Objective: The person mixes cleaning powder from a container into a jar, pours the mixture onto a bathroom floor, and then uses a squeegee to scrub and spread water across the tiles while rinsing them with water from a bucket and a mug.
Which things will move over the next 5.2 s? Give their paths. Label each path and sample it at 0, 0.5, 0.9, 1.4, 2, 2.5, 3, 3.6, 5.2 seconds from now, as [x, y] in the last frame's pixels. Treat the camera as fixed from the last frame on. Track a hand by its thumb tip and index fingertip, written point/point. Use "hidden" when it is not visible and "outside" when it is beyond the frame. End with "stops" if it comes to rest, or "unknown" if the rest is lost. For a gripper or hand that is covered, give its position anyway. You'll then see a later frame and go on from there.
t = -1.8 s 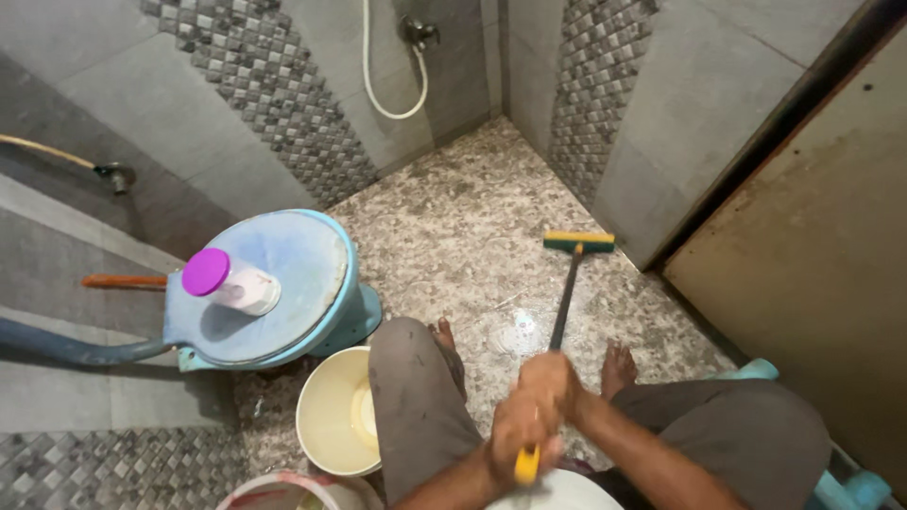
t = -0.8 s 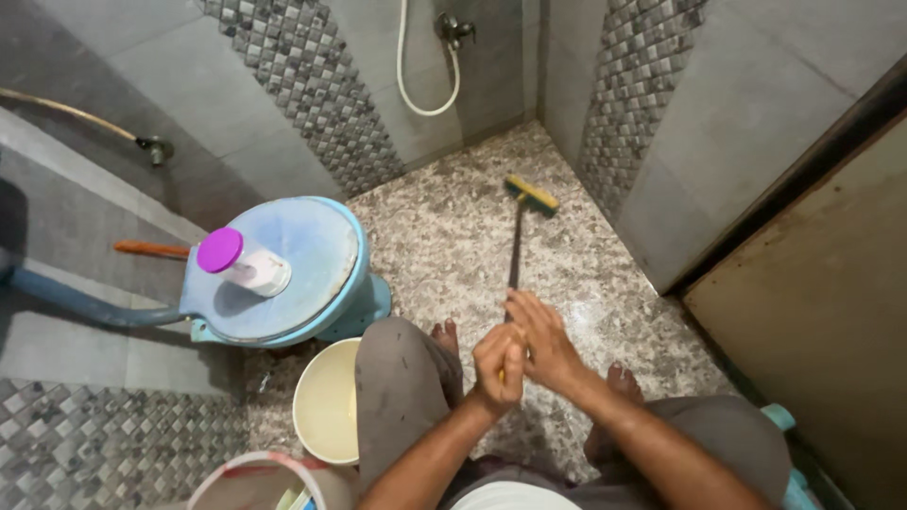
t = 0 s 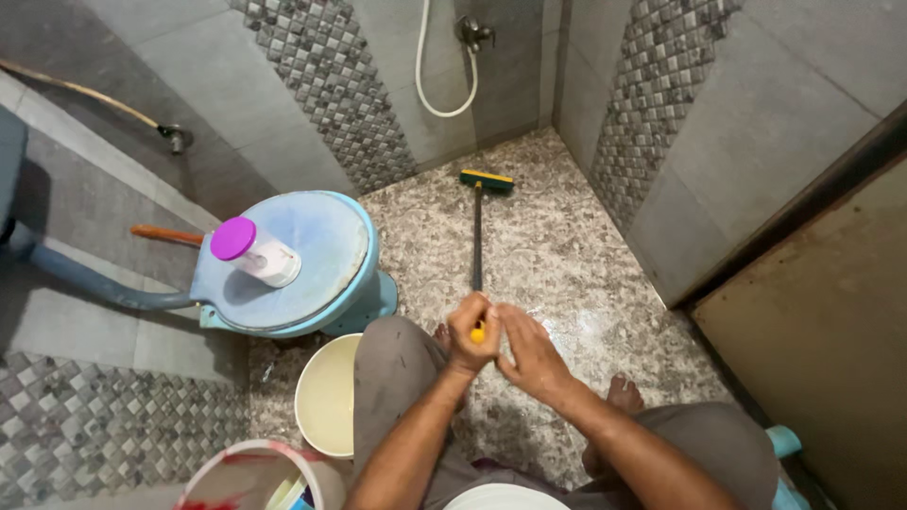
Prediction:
long-handled green and yellow squeegee brush: [478, 251] [437, 223] [399, 219] [382, 209] [363, 219] [425, 256] [478, 224] [488, 249] [563, 324]
left hand: [493, 307]/[490, 312] [449, 253]/[444, 264] [391, 229]/[394, 243] [395, 218]/[397, 234] [383, 229]/[388, 242] [480, 290]/[467, 303] [576, 283]/[561, 286] [571, 321]/[568, 326] [471, 207]/[469, 205]
right hand: [499, 345]/[500, 306] [490, 380]/[478, 335] [496, 391]/[475, 346] [495, 401]/[473, 360] [493, 390]/[471, 354] [504, 361]/[496, 339] [517, 344]/[509, 313] [517, 318]/[518, 292] [656, 377]/[649, 369]

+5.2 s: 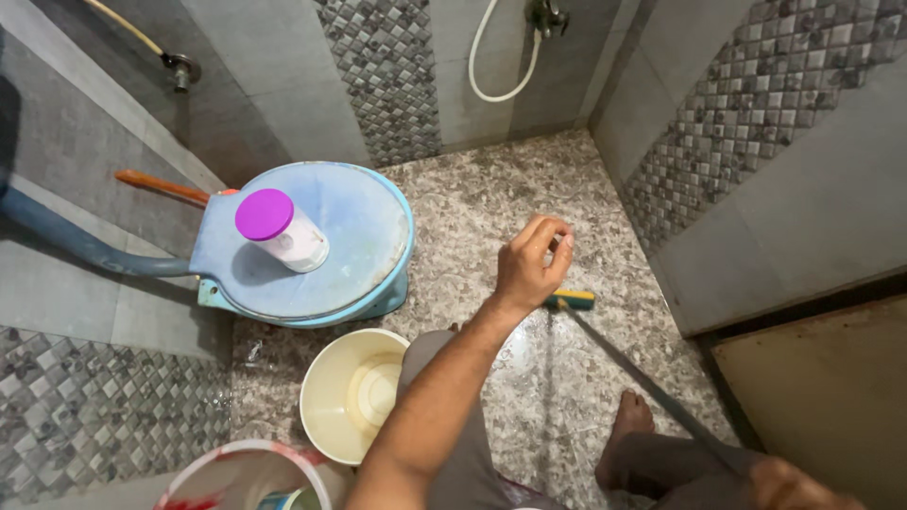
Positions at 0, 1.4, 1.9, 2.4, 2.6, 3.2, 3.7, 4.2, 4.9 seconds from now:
long-handled green and yellow squeegee brush: [646, 382] [577, 202] [599, 192] [615, 277] [605, 232] [591, 213] [582, 201] [602, 209] [640, 186]
left hand: [569, 237]/[566, 234] [602, 294]/[604, 277] [608, 301]/[607, 280] [661, 400]/[654, 393] [661, 340]/[652, 341] [577, 290]/[579, 262] [533, 266]/[534, 248] [564, 303]/[567, 307] [616, 283]/[622, 277]
right hand: [767, 471]/[753, 457] [591, 284]/[589, 266] [617, 264]/[615, 261] [593, 304]/[599, 287] [600, 304]/[607, 278] [596, 334]/[617, 288] [584, 343]/[601, 290] [583, 327]/[603, 281] [608, 288]/[609, 263]

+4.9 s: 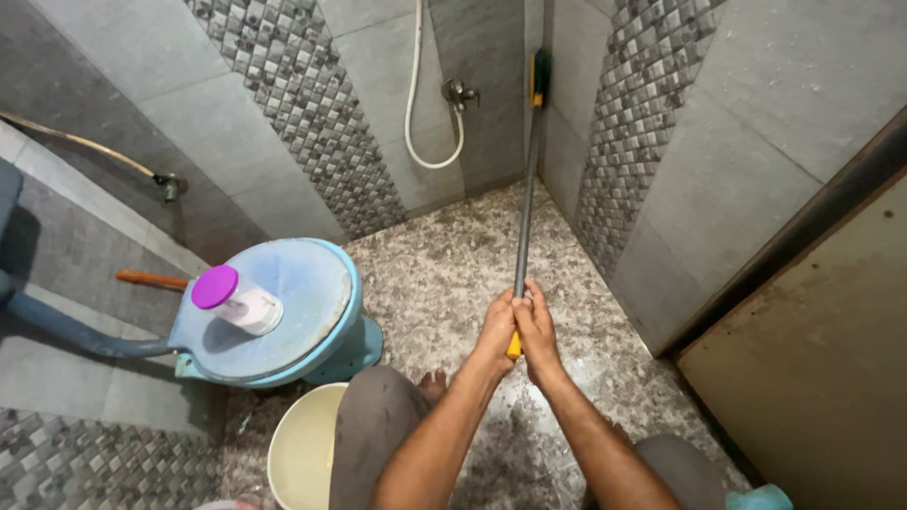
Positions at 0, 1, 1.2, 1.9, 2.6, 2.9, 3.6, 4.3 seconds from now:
long-handled green and yellow squeegee brush: [527, 213] [521, 221] [521, 200] [516, 163] [508, 164] [517, 172] [506, 92] [496, 119]
left hand: [525, 297]/[530, 291] [526, 284]/[521, 291] [522, 270]/[521, 273] [504, 250]/[510, 233] [522, 277]/[518, 286] [529, 279]/[523, 281] [523, 214]/[514, 230] [501, 188]/[498, 204]
right hand: [518, 303]/[523, 282] [494, 293]/[518, 278] [486, 292]/[517, 260] [483, 303]/[520, 241] [525, 266]/[518, 216] [533, 243]/[527, 218] [515, 149]/[525, 106] [478, 151]/[496, 165]

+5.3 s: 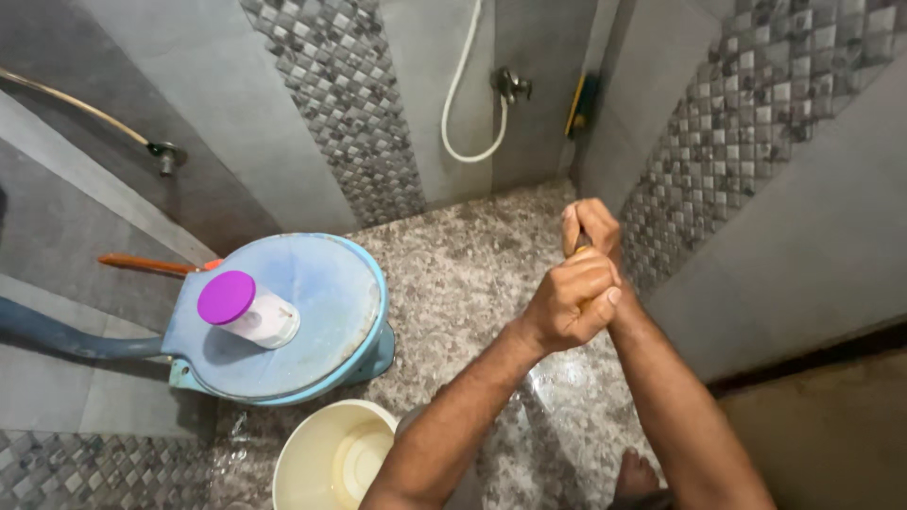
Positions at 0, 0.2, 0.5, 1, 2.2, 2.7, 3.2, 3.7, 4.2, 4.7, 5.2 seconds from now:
long-handled green and yellow squeegee brush: [578, 181] [572, 213] [567, 220] [583, 255] [587, 249] [599, 235] [598, 241] [537, 249] [567, 251] [580, 237] [570, 241]
left hand: [606, 288]/[603, 289] [585, 277]/[592, 274] [570, 284]/[578, 256] [577, 317]/[574, 319] [586, 317]/[584, 315] [602, 313]/[599, 303] [599, 318]/[601, 301] [522, 325]/[514, 296] [556, 325]/[547, 300] [569, 312]/[557, 289] [558, 316]/[551, 297]
right hand: [563, 213]/[574, 226] [562, 244]/[573, 223] [584, 312]/[601, 283] [575, 327]/[569, 313] [578, 317]/[576, 305] [582, 320]/[591, 295] [581, 320]/[587, 298] [511, 367]/[531, 314] [529, 360]/[560, 312] [541, 338]/[568, 295] [534, 339]/[558, 297]

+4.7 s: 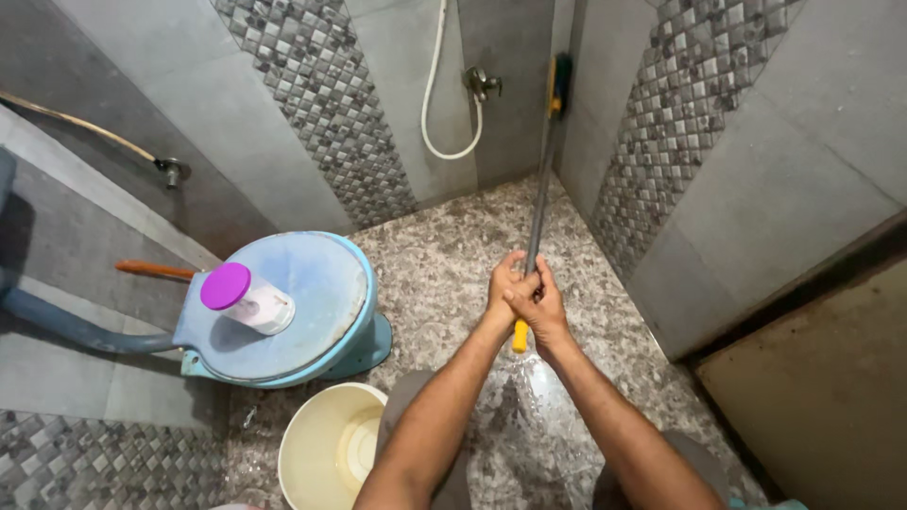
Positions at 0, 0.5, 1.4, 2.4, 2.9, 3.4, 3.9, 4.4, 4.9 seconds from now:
long-handled green and yellow squeegee brush: [540, 205] [532, 211] [527, 226] [516, 248] [505, 231] [521, 240] [526, 242] [550, 221] [597, 83]
left hand: [536, 277]/[526, 257] [527, 282]/[522, 266] [526, 284]/[518, 271] [488, 276]/[490, 261] [488, 268]/[488, 257] [496, 273]/[493, 264] [507, 277]/[502, 271] [511, 268]/[509, 262] [511, 273]/[509, 264]
right hand: [507, 297]/[533, 260] [501, 299]/[525, 264] [503, 298]/[525, 267] [494, 305]/[491, 302] [464, 324]/[466, 319] [489, 324]/[495, 321] [508, 317]/[513, 317] [552, 301]/[561, 278] [603, 197]/[610, 162]

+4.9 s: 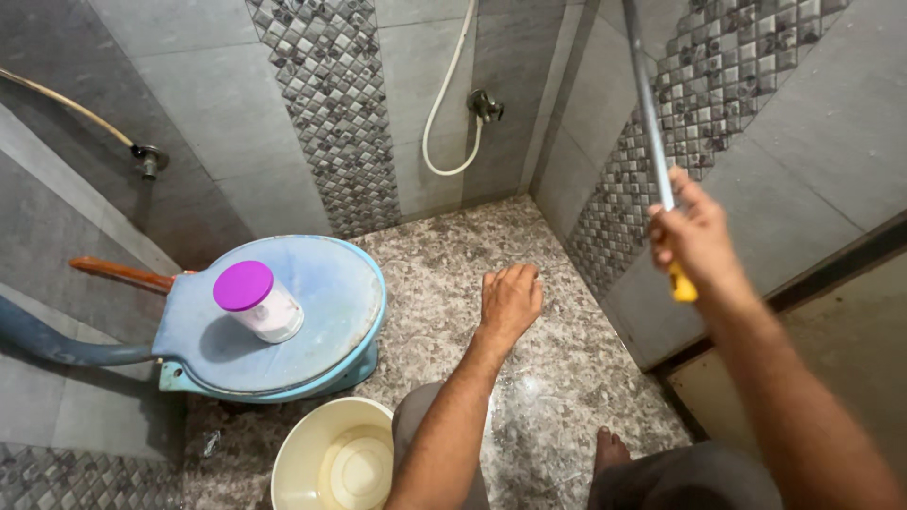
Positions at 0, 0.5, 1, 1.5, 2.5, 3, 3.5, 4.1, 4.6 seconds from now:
long-handled green and yellow squeegee brush: [649, 113] [696, 74] [574, 206] [551, 238] [558, 260] [687, 60] outside outside [594, 189]
left hand: [538, 282]/[535, 273] [540, 286]/[536, 278] [536, 285]/[535, 277] [538, 287]/[537, 273] [539, 290]/[538, 277] [532, 291]/[529, 276] [536, 301]/[534, 288] stops
right hand: [651, 211]/[652, 181] [699, 147]/[706, 97] [580, 311]/[592, 280] [549, 341]/[560, 314] [566, 337]/[574, 312] [690, 199]/[711, 147] outside [754, 102]/[761, 48] [593, 286]/[604, 254]

